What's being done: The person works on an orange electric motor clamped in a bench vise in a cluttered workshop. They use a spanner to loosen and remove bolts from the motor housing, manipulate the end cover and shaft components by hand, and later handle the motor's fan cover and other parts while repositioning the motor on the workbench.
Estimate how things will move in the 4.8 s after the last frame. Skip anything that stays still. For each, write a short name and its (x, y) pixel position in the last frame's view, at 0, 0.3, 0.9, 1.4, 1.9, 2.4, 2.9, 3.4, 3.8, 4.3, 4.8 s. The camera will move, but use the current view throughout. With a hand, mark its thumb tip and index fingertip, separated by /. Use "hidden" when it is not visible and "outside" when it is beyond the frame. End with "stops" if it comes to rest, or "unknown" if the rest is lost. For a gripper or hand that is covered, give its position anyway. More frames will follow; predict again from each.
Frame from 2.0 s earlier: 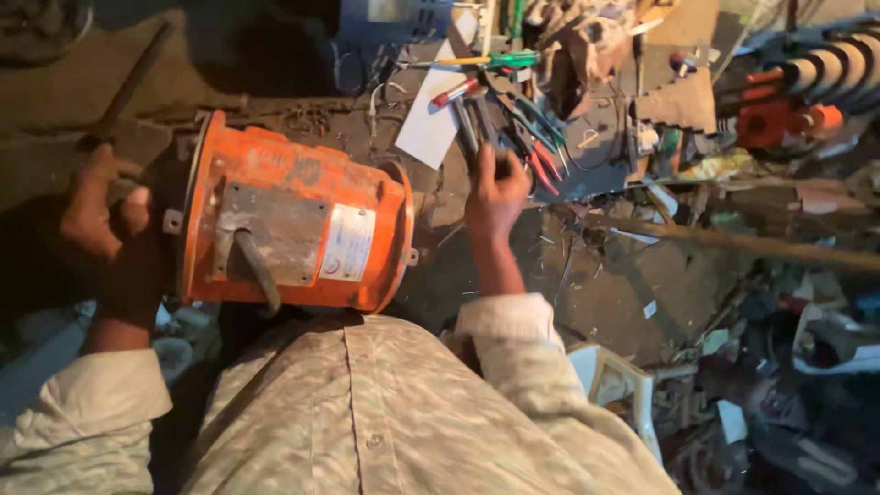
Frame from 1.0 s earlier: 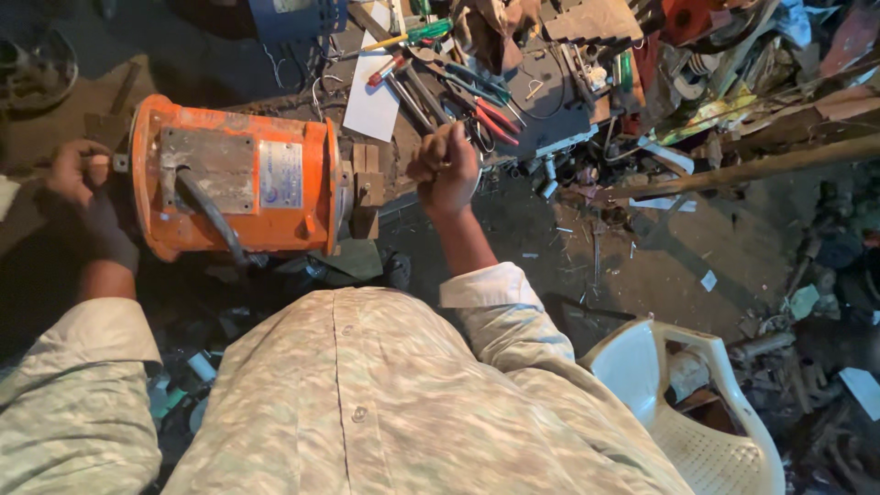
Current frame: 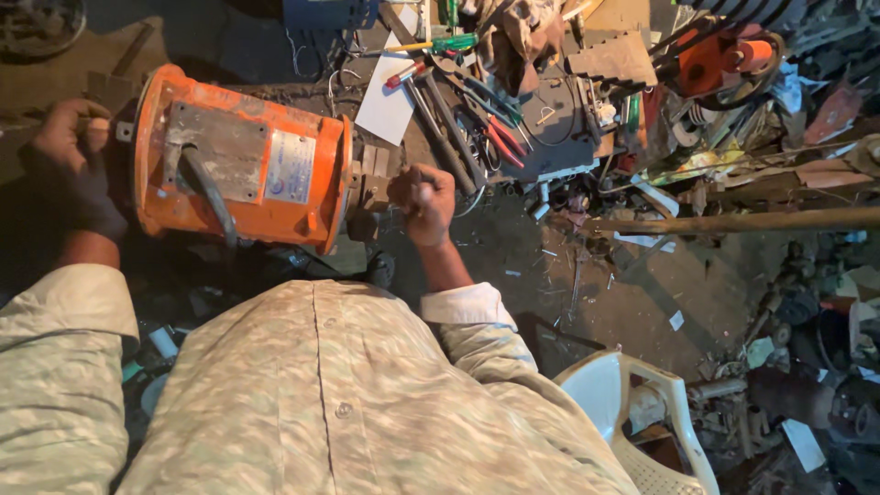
small steel spanner: (390, 210) (394, 199) (402, 208) (409, 204) (415, 202) (403, 205) (398, 205) (395, 212) (393, 215) (392, 212) (402, 210)
left hand: (100, 121)/(103, 117) (115, 128)/(109, 136) (118, 163)/(124, 170) (122, 166)/(126, 168) (114, 138)/(117, 143) (94, 125)/(93, 121) (109, 115)/(105, 113) (111, 115)/(108, 113) (114, 108)/(107, 112) (113, 117)/(109, 115) (126, 144)/(133, 142)
right hand: (427, 191)/(416, 203) (409, 189)/(411, 188) (430, 180)/(424, 200) (406, 127)/(413, 147) (427, 125)/(418, 151) (474, 166)/(443, 189) (433, 206)/(416, 220) (448, 201)/(432, 218) (431, 207)/(421, 222) (419, 177)/(408, 194) (438, 192)/(423, 208)

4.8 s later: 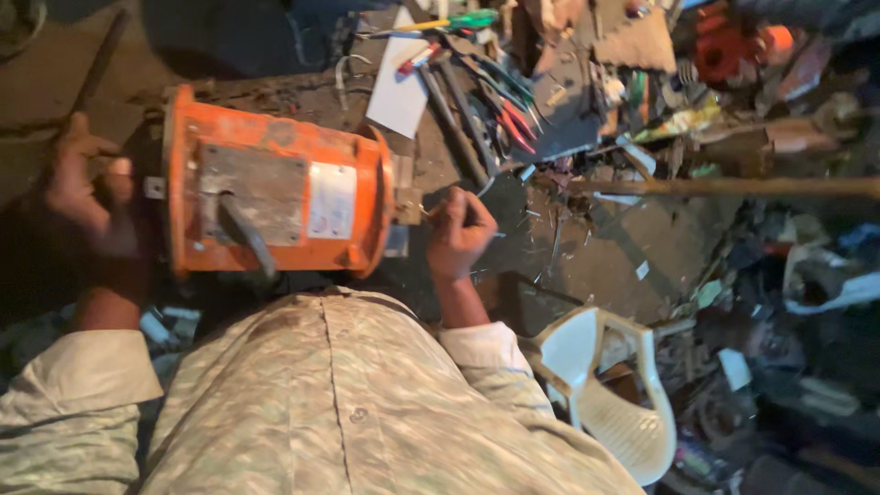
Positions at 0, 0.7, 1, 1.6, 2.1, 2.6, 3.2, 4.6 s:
small steel spanner: (425, 213) (449, 209) (442, 206) (414, 190) (393, 37) (368, 55) stops
motor shaft with metal eccentric weights: (404, 203) (404, 203) (404, 203) (404, 203) (404, 203) (383, 192) (414, 201) (414, 201)
left hand: (120, 163)/(118, 149) (123, 182)/(118, 173) (117, 188)/(116, 177) (90, 137)/(73, 124) (125, 104)/(66, 77) (263, 143)/(237, 108) (292, 127)/(256, 117) (233, 123)/(207, 107)
right hand: (459, 191)/(442, 206) (491, 156)/(477, 185) (476, 155)/(467, 183) (427, 124)/(427, 148) (376, 52)/(385, 38) (372, 222)/(371, 136) (532, 171)/(497, 185) (406, 243)/(408, 205)

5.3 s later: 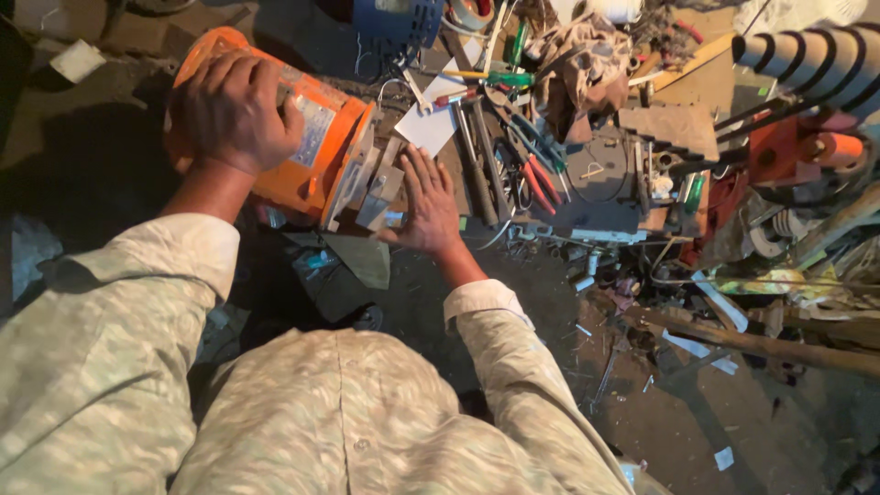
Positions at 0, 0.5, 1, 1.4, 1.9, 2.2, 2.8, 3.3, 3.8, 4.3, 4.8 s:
motor shaft with metal eccentric weights: (384, 190) (385, 184) (385, 184) (385, 184) (385, 184) (383, 195) (388, 185) (387, 202) (387, 202) (387, 202) (408, 198)
left hand: (282, 101)/(271, 83) (289, 93)/(276, 79) (284, 89)/(268, 75) (285, 89)/(271, 76) (296, 89)/(279, 77) (315, 89)/(300, 75) (184, 121)/(167, 87) (217, 90)/(230, 91) (227, 89)/(239, 72) (204, 93)/(226, 98) (199, 93)/(225, 102)
right hand: (376, 237)/(407, 157) (546, 218)/(487, 218) (485, 275)/(456, 280) (457, 277)/(439, 282) (430, 253)/(425, 250) (410, 199)/(412, 196) (405, 156)/(424, 132) (432, 227)/(443, 213) (427, 240)/(438, 230) (419, 260)/(427, 253) (441, 216)/(429, 215)

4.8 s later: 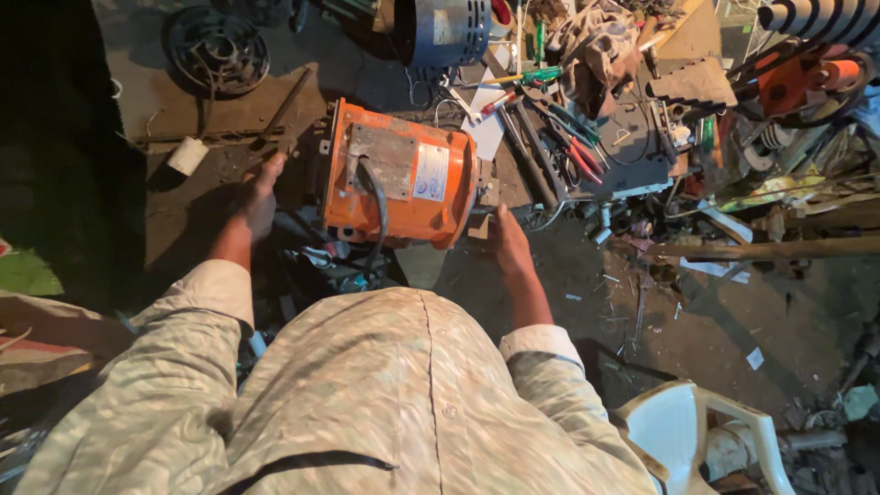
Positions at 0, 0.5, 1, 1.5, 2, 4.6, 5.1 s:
motor shaft with metal eccentric weights: (484, 199) (483, 202) (484, 198) (477, 205) (469, 212) stops
left hand: (278, 151)/(286, 152) (280, 134)/(281, 139) (242, 128)/(258, 113) (249, 130)/(258, 124) (217, 131)/(227, 137) (546, 423)/(567, 400) outside/(532, 477)
right hand: (503, 208)/(487, 209) (482, 200)/(476, 200) (484, 192)/(474, 196) (501, 200)/(478, 200) (481, 259)/(476, 256) outside outside

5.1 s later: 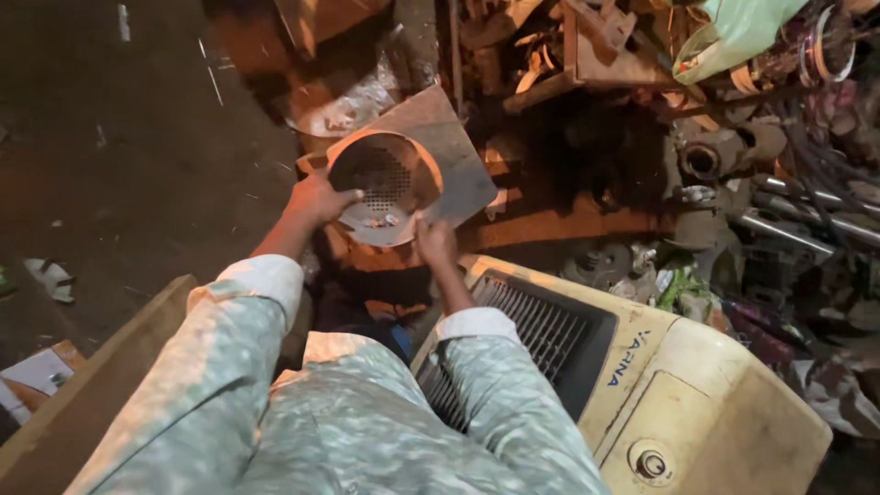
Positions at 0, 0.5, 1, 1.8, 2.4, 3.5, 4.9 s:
orange perforated motor end cover: (381, 195) (405, 199) (411, 215) (430, 210) (412, 245) outside outside
orange perforated motor end cover: (384, 187) (404, 207) (406, 214) (463, 166) (439, 114) hidden hidden
left hand: (358, 196)/(336, 182) (334, 195)/(349, 168) (337, 189)/(365, 168) (405, 128)/(423, 116) (363, 106)/(366, 95) (118, 285)/(115, 262) outside
right hand: (412, 207)/(418, 231) (445, 161)/(437, 159) (443, 171)/(430, 176) (486, 181)/(481, 178) (431, 277)/(431, 264) (171, 166)/(154, 146) outside

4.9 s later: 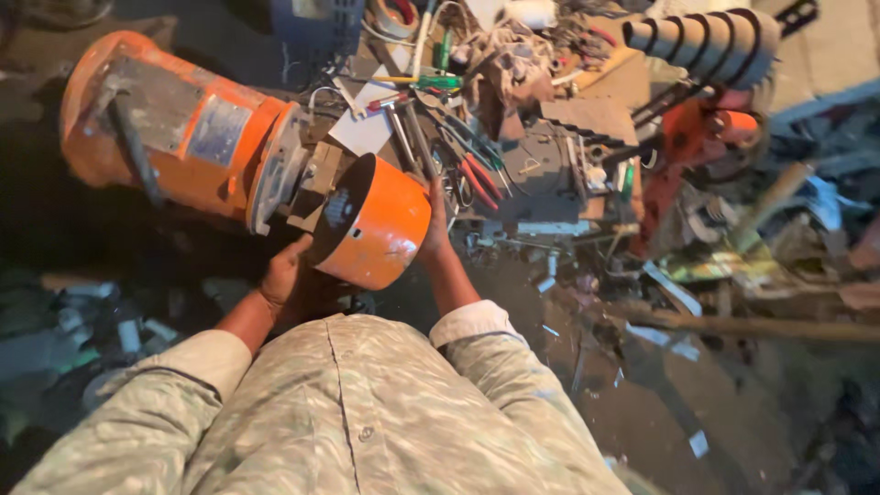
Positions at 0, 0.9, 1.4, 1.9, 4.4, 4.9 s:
orange perforated motor end cover: (371, 221) (314, 190) (318, 189) (310, 178) hidden (342, 211)
left hand: (306, 239)/(349, 250) (283, 230)/(300, 216) (280, 233)/(309, 237) (289, 223)/(322, 221) unknown
right hand: (441, 170)/(398, 164) (369, 122)/(353, 118) (353, 160)/(366, 130) (340, 155)/(356, 119) outside outside

